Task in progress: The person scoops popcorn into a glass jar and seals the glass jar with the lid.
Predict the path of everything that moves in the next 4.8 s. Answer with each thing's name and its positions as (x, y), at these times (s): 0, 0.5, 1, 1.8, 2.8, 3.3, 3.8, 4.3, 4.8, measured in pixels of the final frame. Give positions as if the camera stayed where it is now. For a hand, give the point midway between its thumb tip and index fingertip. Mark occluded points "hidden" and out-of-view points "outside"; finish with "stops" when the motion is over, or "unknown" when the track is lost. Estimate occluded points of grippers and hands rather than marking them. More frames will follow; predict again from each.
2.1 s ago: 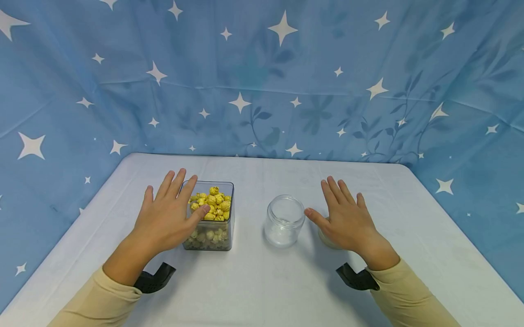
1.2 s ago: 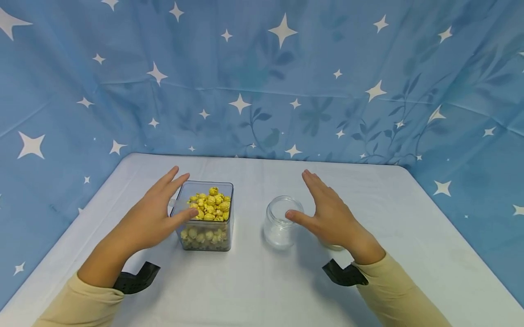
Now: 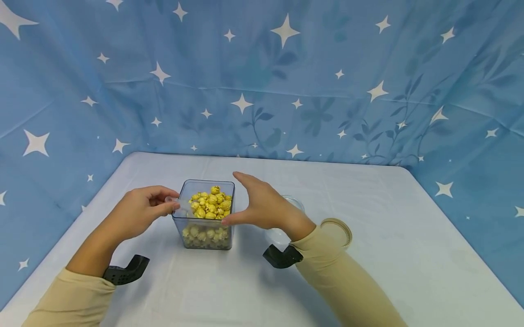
translucent plastic scoop: (187, 208) (189, 208) (191, 206) (192, 204) (193, 202) (195, 197) (192, 195) (199, 193) (217, 189)
left hand: (183, 202) (183, 199) (181, 196) (170, 194) (167, 193) (166, 190) (162, 187) (168, 185) (187, 179)

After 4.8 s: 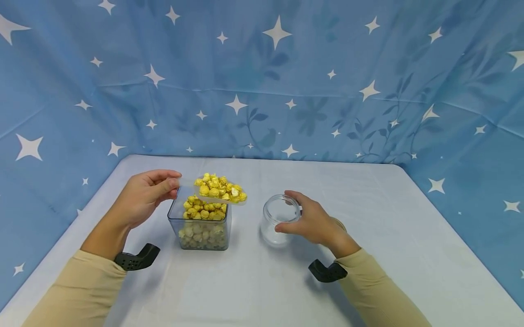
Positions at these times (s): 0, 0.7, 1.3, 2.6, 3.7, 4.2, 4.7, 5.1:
translucent plastic scoop: (212, 190) (240, 186) (252, 190) (261, 195) (252, 192) (224, 185) (191, 178) (176, 179)
left hand: (182, 180) (211, 172) (225, 176) (236, 179) (226, 178) (194, 172) (157, 168) (144, 168)
right hand: (283, 210) (284, 209) (284, 209) (285, 209) (286, 209) (285, 203) (253, 193) (222, 197)

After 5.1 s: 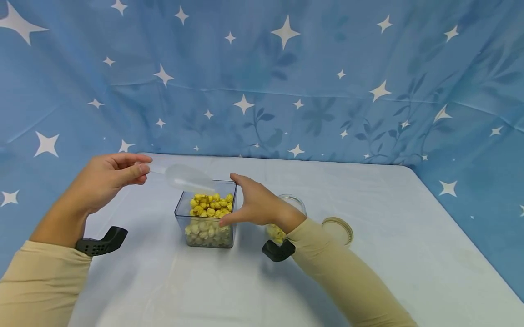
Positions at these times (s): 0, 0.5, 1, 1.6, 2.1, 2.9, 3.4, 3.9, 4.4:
translucent plastic scoop: (183, 178) (180, 180) (180, 183) (190, 180) (200, 187) (205, 195) (204, 194) (202, 198) (201, 198)
left hand: (152, 167) (150, 168) (157, 165) (183, 161) (199, 169) (204, 178) (198, 179) (197, 183) (193, 182)

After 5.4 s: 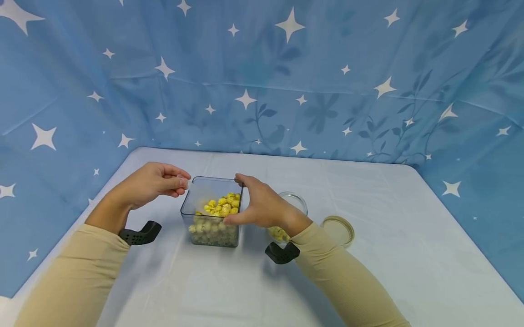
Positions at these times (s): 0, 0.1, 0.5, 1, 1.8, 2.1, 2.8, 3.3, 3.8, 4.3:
translucent plastic scoop: (203, 197) (205, 198) (204, 197) (205, 198) (208, 198) (207, 198) (207, 199) (205, 197) (205, 191) (207, 187)
left hand: (190, 179) (193, 181) (191, 180) (192, 183) (192, 181) (191, 182) (189, 183) (185, 179) (181, 175) (180, 174)

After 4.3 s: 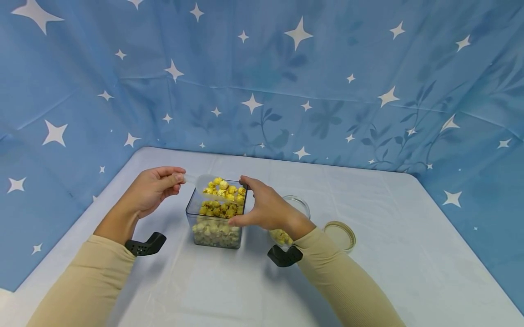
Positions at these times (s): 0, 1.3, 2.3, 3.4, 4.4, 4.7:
translucent plastic scoop: (213, 188) (214, 187) (212, 187) (206, 182) (240, 183) (249, 186)
left hand: (187, 174) (186, 181) (183, 182) (174, 177) (210, 172) (221, 174)

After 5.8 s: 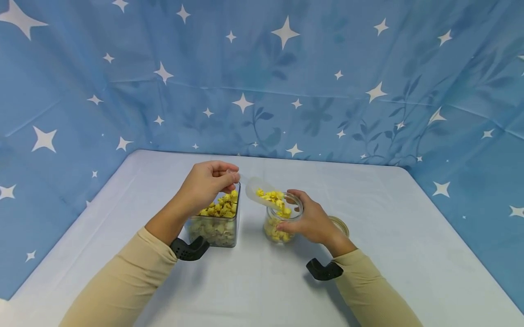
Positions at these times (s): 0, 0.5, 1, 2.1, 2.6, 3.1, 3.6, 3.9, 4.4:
translucent plastic scoop: (262, 193) (259, 189) (233, 182) (193, 184) (199, 193) (202, 197) (206, 199) stops
left hand: (242, 174) (238, 171) (209, 162) (180, 160) (197, 168) (195, 180) (200, 184) stops
right hand: (285, 208) (286, 208) (287, 205) (233, 195) stops

